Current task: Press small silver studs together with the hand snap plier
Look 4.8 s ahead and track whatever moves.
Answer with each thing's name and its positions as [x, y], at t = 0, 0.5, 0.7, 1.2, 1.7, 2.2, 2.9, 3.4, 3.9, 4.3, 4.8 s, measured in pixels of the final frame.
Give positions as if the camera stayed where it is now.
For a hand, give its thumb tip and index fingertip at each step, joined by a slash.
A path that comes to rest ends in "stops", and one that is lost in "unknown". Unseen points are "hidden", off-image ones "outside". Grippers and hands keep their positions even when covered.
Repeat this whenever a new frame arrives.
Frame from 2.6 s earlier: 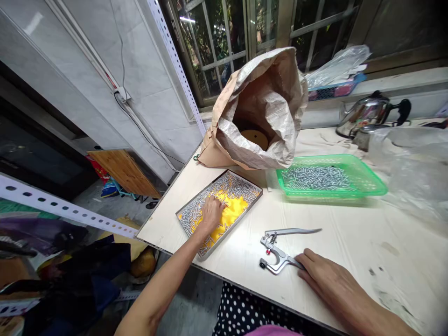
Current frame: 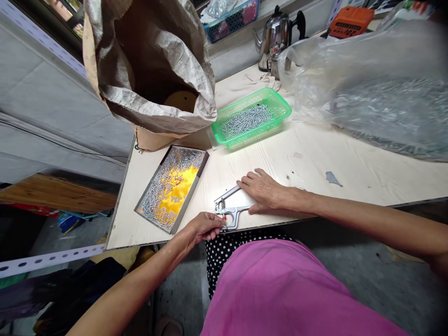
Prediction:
silver hand snap plier: [232, 206] [240, 201] [242, 202] [244, 202] [229, 207] [225, 201] [223, 211] [231, 209] [226, 216] [229, 209] [231, 210]
left hand: [232, 223]/[223, 228] [245, 211]/[242, 185] [249, 212]/[245, 191] [248, 210]/[243, 201] [273, 239]/[263, 211] [273, 247]/[261, 222] [178, 180]/[180, 184] [187, 179]/[186, 185] [206, 199]/[204, 202] [223, 218]/[220, 224] [225, 220]/[221, 227]
right hand: [248, 210]/[240, 189] [252, 212]/[245, 188] [256, 208]/[253, 195] [255, 204]/[253, 201] [241, 179]/[243, 180] [207, 224]/[211, 225] [226, 174]/[226, 174] [250, 216]/[246, 217] [207, 203]/[197, 190] [252, 222]/[241, 214] [256, 217]/[243, 214]

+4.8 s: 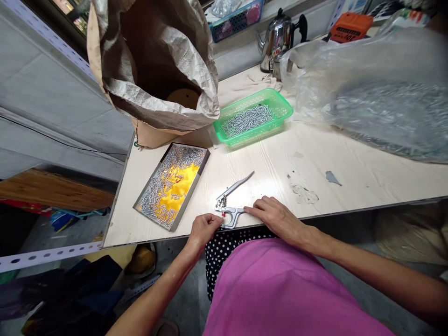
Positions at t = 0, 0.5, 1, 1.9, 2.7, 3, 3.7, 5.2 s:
silver hand snap plier: [232, 207] [233, 206] [233, 207] [246, 198] [232, 197] [226, 207] [226, 207] [232, 204]
left hand: [226, 218]/[222, 225] [229, 217]/[221, 225] [223, 217]/[221, 226] [252, 201]/[248, 197] [277, 251]/[269, 227] [187, 204]/[191, 200] [175, 179]/[177, 182] [229, 218]/[221, 223]
right hand: [257, 215]/[244, 212] [253, 215]/[239, 182] [254, 212]/[238, 191] [252, 198]/[255, 199] [218, 217]/[222, 217] [207, 182]/[209, 185] [243, 211]/[241, 212] [248, 213]/[244, 203]

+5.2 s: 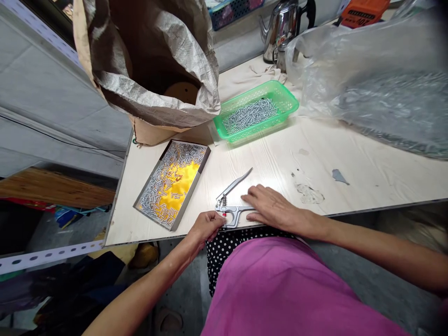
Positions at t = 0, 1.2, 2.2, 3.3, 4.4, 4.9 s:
silver hand snap plier: [233, 204] [242, 200] [245, 197] [224, 198] [234, 208] [234, 206]
left hand: [230, 218]/[222, 223] [246, 213]/[245, 186] [251, 210]/[251, 192] [176, 197]/[178, 199] [220, 214]/[215, 216] [229, 217]/[224, 222]
right hand: [250, 213]/[246, 203] [255, 211]/[243, 184] [256, 198]/[252, 186] [212, 220]/[213, 221] [260, 211]/[252, 216] [260, 212]/[250, 217]

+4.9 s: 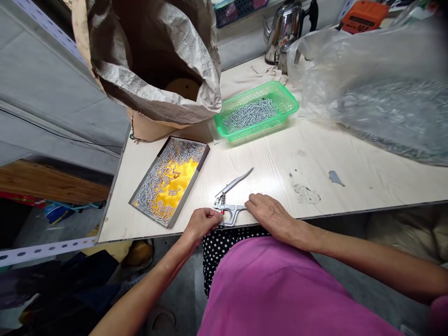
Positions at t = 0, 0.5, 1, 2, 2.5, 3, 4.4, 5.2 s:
silver hand snap plier: [232, 204] [232, 204] [232, 204] [243, 199] [246, 201] [230, 199] [227, 203] [230, 202]
left hand: [227, 215]/[222, 220] [225, 217]/[217, 224] [226, 217]/[220, 222] [246, 210]/[246, 187] [248, 206]/[244, 199] [268, 231]/[263, 210] [179, 193]/[181, 198] [219, 207]/[218, 212]
right hand: [258, 211]/[248, 216] [253, 210]/[249, 215] [246, 210]/[237, 182] [256, 210]/[250, 190] [253, 203]/[254, 201] [250, 176]/[251, 176] [237, 206]/[240, 208] [245, 208]/[245, 209]

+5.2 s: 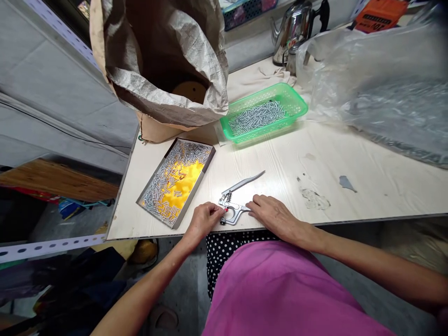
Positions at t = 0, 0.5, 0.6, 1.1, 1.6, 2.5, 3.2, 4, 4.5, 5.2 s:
silver hand snap plier: [236, 204] [236, 204] [237, 204] [237, 204] [237, 203] [237, 206] [237, 207] [251, 202] [251, 194] [227, 190]
left hand: [224, 209]/[223, 215] [230, 215]/[225, 222] [226, 214]/[222, 222] [226, 215]/[224, 220] [228, 219]/[223, 221] [231, 219]/[226, 224] [231, 218]/[226, 224] [256, 212]/[254, 195] [254, 203]/[252, 189] [255, 205]/[259, 198]
right hand: [251, 211]/[251, 213] [253, 210]/[252, 214] [255, 210]/[252, 214] [252, 210]/[252, 213] [251, 210]/[252, 212] [251, 217]/[249, 207] [257, 210]/[247, 190] [261, 208]/[260, 198] [260, 204]/[260, 191] [224, 188]/[223, 188]

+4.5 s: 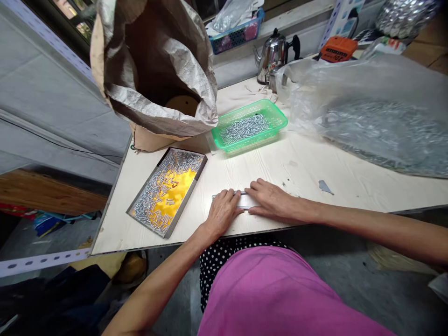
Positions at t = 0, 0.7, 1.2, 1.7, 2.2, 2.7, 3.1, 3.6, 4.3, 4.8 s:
silver hand snap plier: [241, 201] [219, 197] [219, 201] [218, 199] [223, 207] [224, 207] [225, 207] [225, 205] [224, 208] [225, 211]
left hand: [244, 209]/[242, 196] [246, 211]/[249, 204] [245, 213]/[246, 204] [165, 192]/[168, 194] [210, 210]/[210, 214] [219, 219]/[216, 224] [221, 216]/[214, 225] [221, 217]/[216, 224] [224, 222]/[218, 232] [225, 223]/[218, 232]
right hand: [249, 210]/[249, 197] [216, 196]/[215, 195] [198, 176]/[196, 177] [228, 179]/[226, 176] [240, 207]/[239, 212] [242, 209]/[240, 214] [243, 209]/[241, 215] [244, 209]/[241, 215] [241, 214]/[238, 211] [240, 213]/[234, 192]

